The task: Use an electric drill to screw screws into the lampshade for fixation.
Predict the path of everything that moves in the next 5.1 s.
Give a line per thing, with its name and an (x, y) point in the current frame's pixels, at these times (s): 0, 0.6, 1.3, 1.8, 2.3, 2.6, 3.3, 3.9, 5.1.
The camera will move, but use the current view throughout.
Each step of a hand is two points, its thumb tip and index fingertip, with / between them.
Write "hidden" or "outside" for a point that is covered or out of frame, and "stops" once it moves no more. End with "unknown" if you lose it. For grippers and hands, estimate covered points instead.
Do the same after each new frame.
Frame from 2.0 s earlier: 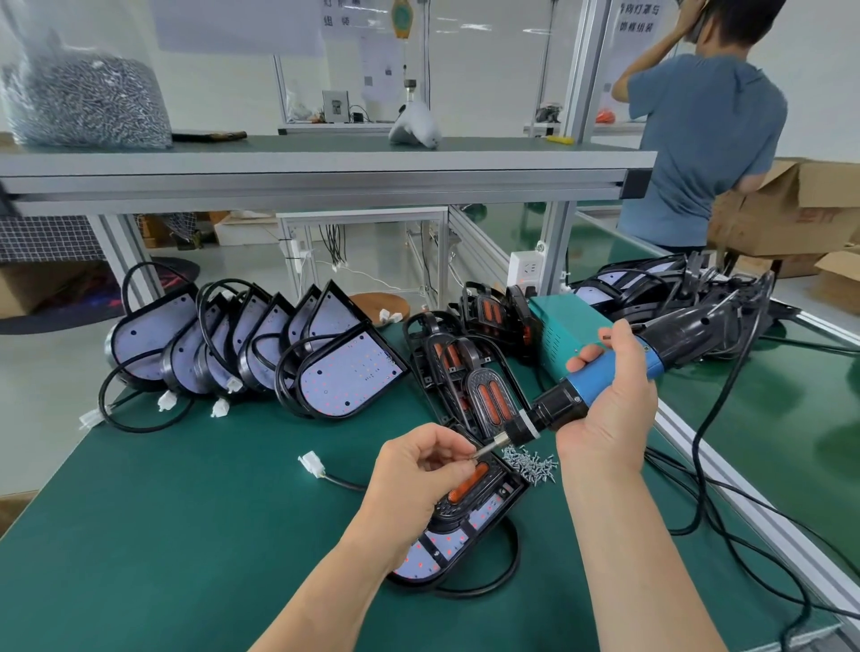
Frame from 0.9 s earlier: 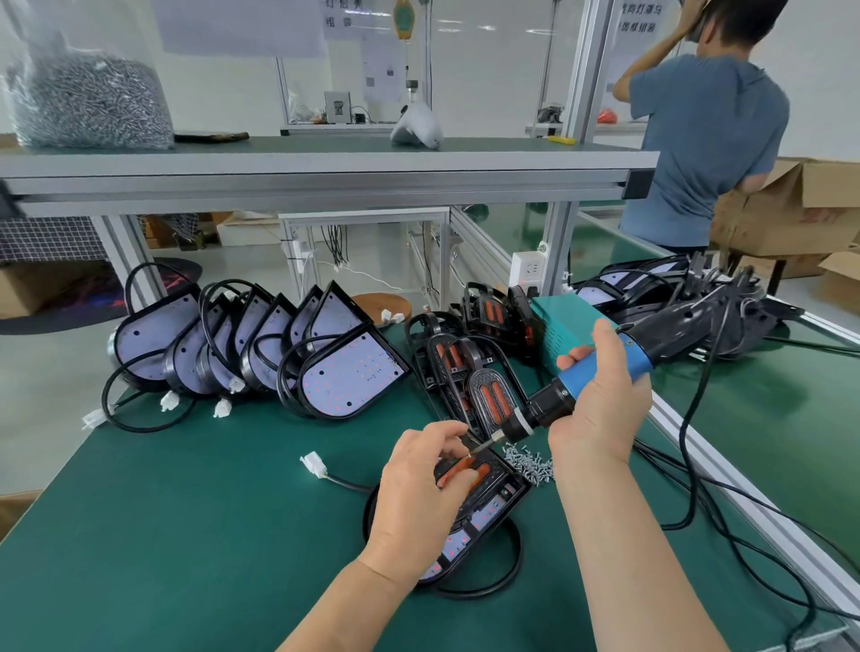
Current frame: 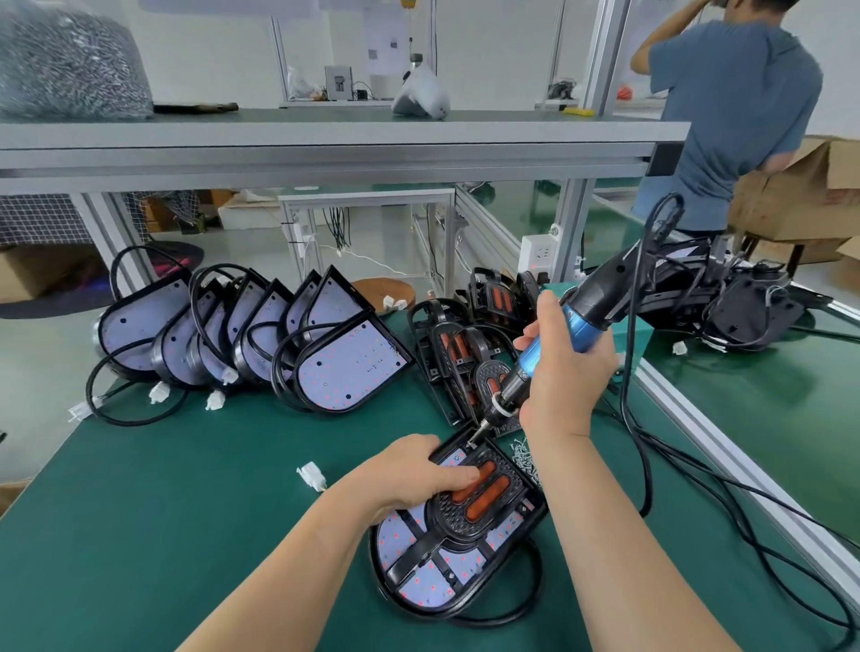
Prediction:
blue and black electric screwdriver: (570, 331) (552, 328) (518, 337) (705, 401) (717, 452) (719, 451) (708, 417) (657, 360) (638, 360)
small silver screw: hidden hidden hidden hidden hidden hidden (546, 431) (492, 446) (474, 449)
left hand: (477, 469)/(459, 467) (476, 463)/(452, 453) (478, 465)/(452, 471) (481, 467)/(443, 456) (560, 460)/(575, 462) (560, 455)/(571, 470) (537, 437)/(544, 433) (486, 460)/(492, 445) (474, 470)/(475, 456)
right hand: (543, 297)/(552, 310) (521, 297)/(528, 305) (473, 322)/(484, 327) (718, 351)/(712, 371) (720, 411)/(710, 422) (717, 412)/(712, 421) (710, 369)/(709, 386) (647, 311)/(655, 322) (626, 312)/(636, 321)

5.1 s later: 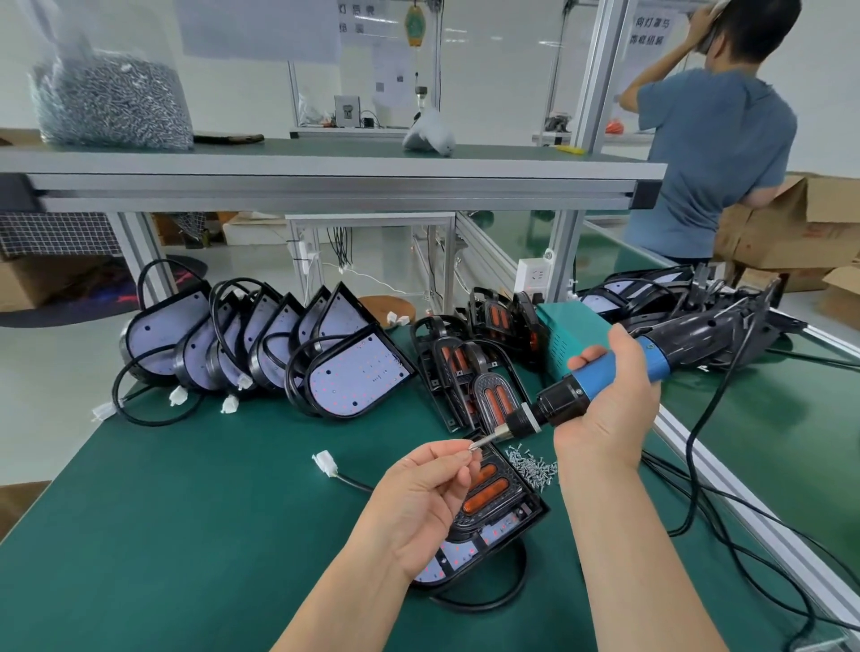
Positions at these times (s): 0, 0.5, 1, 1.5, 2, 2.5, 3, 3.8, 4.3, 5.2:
blue and black electric screwdriver: (618, 370) (604, 366) (581, 368) (561, 355) (548, 356) (506, 365) (491, 377) (477, 381) (469, 389) (615, 375)
lamp with black shade and orange reflectors: (469, 519) (469, 519) (469, 519) (469, 519) (469, 519) (447, 517) (444, 518) (448, 518) (448, 522) (457, 492)
small silver screw: (473, 446) (464, 451) (441, 448) (429, 450) (421, 456) (416, 478) (409, 492) hidden hidden hidden
left hand: (473, 465)/(474, 452) (465, 467)/(463, 455) (439, 457)/(442, 448) (423, 458)/(421, 438) (430, 469)/(422, 434) (419, 504)/(392, 481) (434, 514)/(413, 498) (432, 515)/(415, 503) (431, 516)/(416, 502) (436, 497)/(419, 492)
right hand: (607, 327)/(616, 335) (591, 324)/(605, 330) (568, 331)/(584, 332) (543, 318)/(557, 324) (531, 321)/(543, 328) (478, 340)/(493, 345) (458, 351)/(477, 356) (437, 362)/(455, 362) (426, 376)/(431, 377) (595, 339)/(608, 347)

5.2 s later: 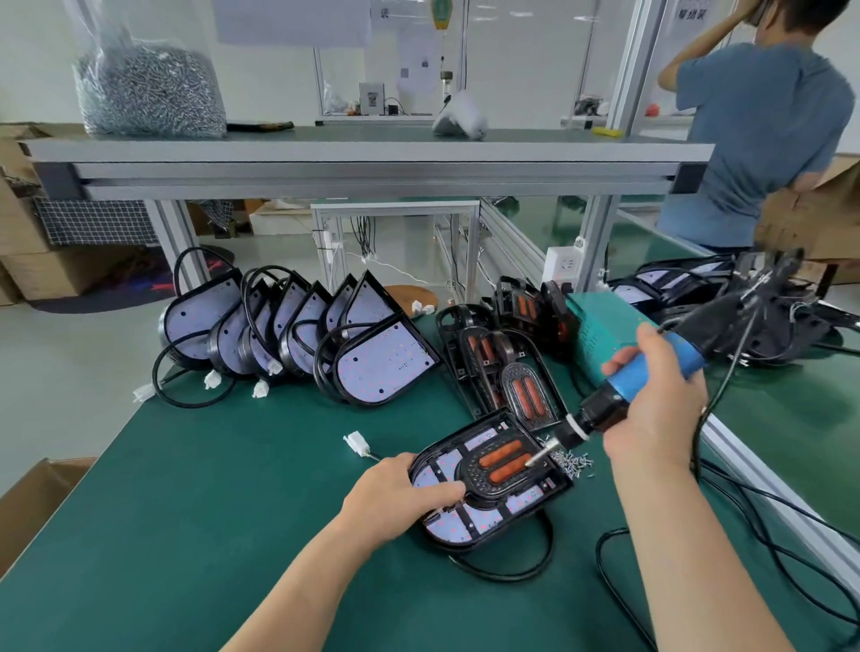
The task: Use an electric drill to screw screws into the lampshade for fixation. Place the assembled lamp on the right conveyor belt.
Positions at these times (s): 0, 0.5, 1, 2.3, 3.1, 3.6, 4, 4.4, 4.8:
blue and black electric screwdriver: (654, 367) (667, 446) (638, 453) (645, 451) stops
lamp with black shade and orange reflectors: (486, 481) (503, 485) (515, 459) outside outside outside outside outside outside
left hand: (465, 486)/(446, 480) (484, 496)/(455, 483) (486, 461)/(462, 438) (511, 434)/(518, 446) (517, 434)/(516, 438) stops
right hand: (634, 329)/(648, 338) (652, 407)/(662, 429) (628, 427)/(651, 448) (796, 408)/(804, 399) outside outside outside outside (730, 407)/(789, 392)

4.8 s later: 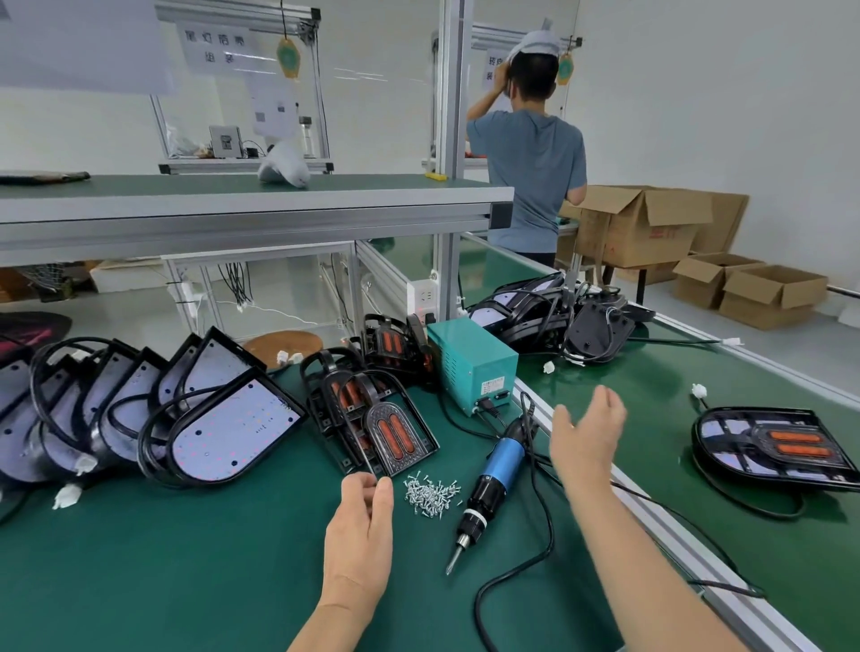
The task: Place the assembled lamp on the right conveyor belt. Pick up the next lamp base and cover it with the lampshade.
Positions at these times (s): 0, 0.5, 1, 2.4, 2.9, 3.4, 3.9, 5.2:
black lampshade with orange reflectors: (388, 428) (388, 428) (386, 427) (359, 421) (347, 433) (338, 440) (330, 447) (293, 548)
lamp base with white LED panel and cord: (235, 429) (235, 429) (235, 429) (234, 426) (241, 447) (269, 453) (281, 488) (292, 565)
left hand: (383, 478)/(384, 484) (370, 463)/(365, 466) (358, 435)/(349, 447) (202, 462)/(156, 486) (225, 493)/(195, 488) (240, 509)/(218, 489) (271, 557)/(244, 546) (289, 489)/(280, 488)
right hand: (562, 408)/(601, 386) (474, 441)/(482, 415) (470, 438)/(479, 414) (405, 459)/(394, 449) (407, 451)/(400, 419) (405, 455)/(395, 418) (409, 443)/(395, 416) (357, 479)/(347, 463)

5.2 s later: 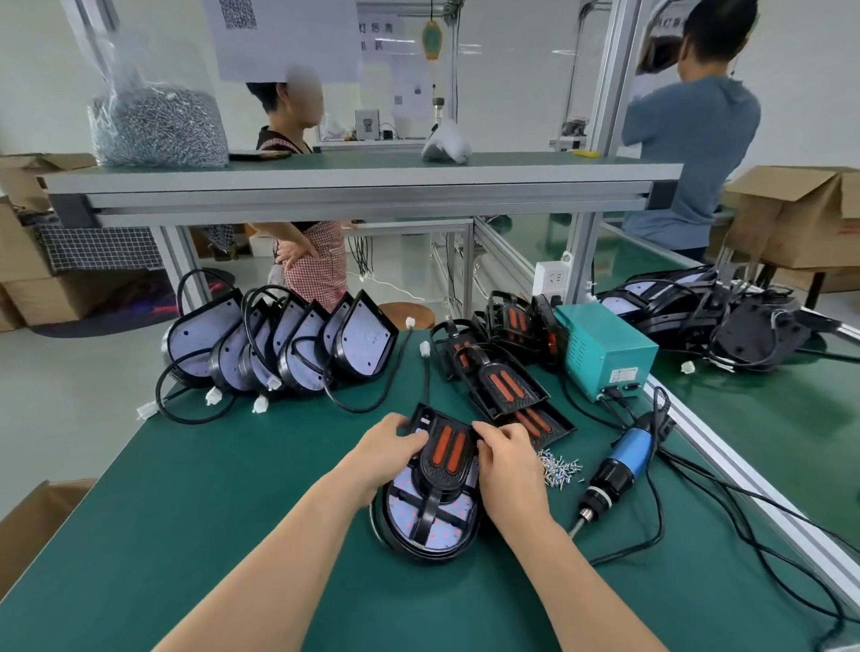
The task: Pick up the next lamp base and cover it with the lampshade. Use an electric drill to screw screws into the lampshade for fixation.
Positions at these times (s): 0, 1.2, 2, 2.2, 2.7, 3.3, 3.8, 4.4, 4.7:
blue and black electric screwdriver: (629, 453) (624, 453) (634, 437) (626, 435) (634, 432) (628, 429) (625, 395) (627, 348) (626, 348)
black lampshade with orange reflectors: (438, 479) (451, 505) (450, 498) (450, 497) (478, 473) stops
lamp base with white LED panel and cord: (429, 495) (451, 520) (450, 512) (450, 511) (480, 484) stops
small silver screw: hidden hidden hidden hidden hidden hidden (498, 422) (490, 446) (491, 444)
left hand: (427, 432)/(416, 431) (429, 462)/(425, 461) (430, 461)/(425, 461) (430, 459)/(425, 462) (486, 426)/(474, 416) (525, 468)/(524, 463) (499, 429)/(499, 429) (492, 466)/(494, 455) (493, 462)/(496, 453)
right hand: (484, 437)/(474, 422) (602, 448)/(652, 446) (642, 408)/(606, 425) (629, 403)/(594, 417) (636, 401)/(604, 406) (627, 402)/(593, 399) (614, 362)/(606, 359) (611, 308)/(613, 316) (609, 311)/(612, 320)

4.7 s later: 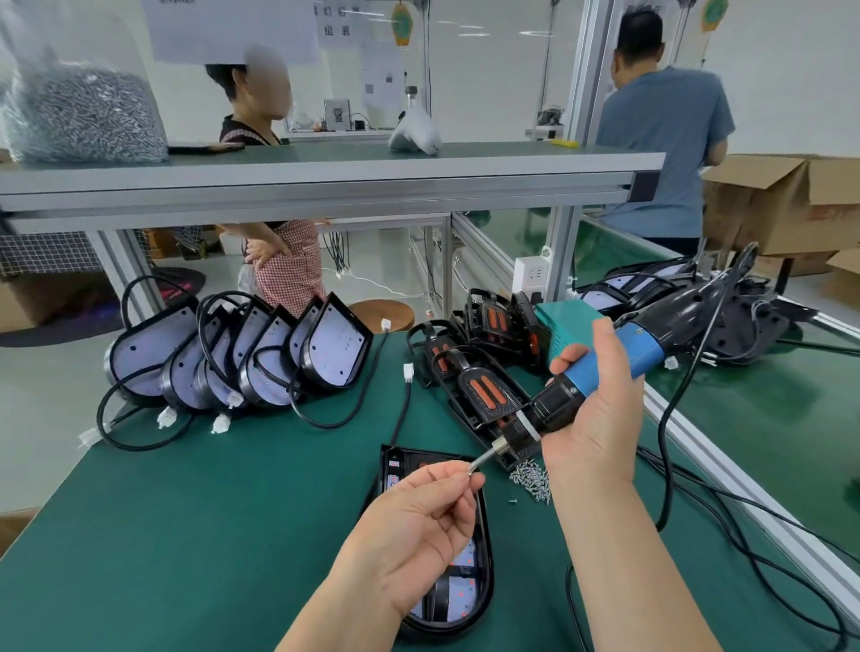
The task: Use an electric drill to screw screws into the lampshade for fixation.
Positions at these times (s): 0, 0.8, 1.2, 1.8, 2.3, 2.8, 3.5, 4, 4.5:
blue and black electric screwdriver: (614, 359) (616, 369) (621, 401) (626, 404) (625, 358) (547, 354) (527, 352) (517, 353) (505, 361)
black lampshade with orange reflectors: (438, 536) (438, 536) (438, 536) (438, 536) (436, 521) (440, 514) stops
lamp base with white LED panel and cord: (439, 553) (439, 553) (439, 553) (439, 553) (433, 539) (439, 529) stops
small silver screw: (470, 469) (463, 471) (461, 472) (457, 469) (488, 455) (471, 465) (469, 460) (467, 463) hidden
left hand: (473, 490)/(476, 480) (458, 482)/(461, 478) (459, 480)/(466, 473) (463, 478)/(444, 441) (433, 460)/(364, 441) (447, 477)/(400, 461) (447, 477)/(403, 457) stops
right hand: (595, 318)/(598, 327) (595, 327)/(601, 339) (610, 356)/(610, 365) (614, 357)/(610, 371) (618, 319)/(620, 327) (523, 327)/(530, 330) (500, 327)/(504, 330) (487, 337)/(494, 342) (469, 350)/(480, 341)

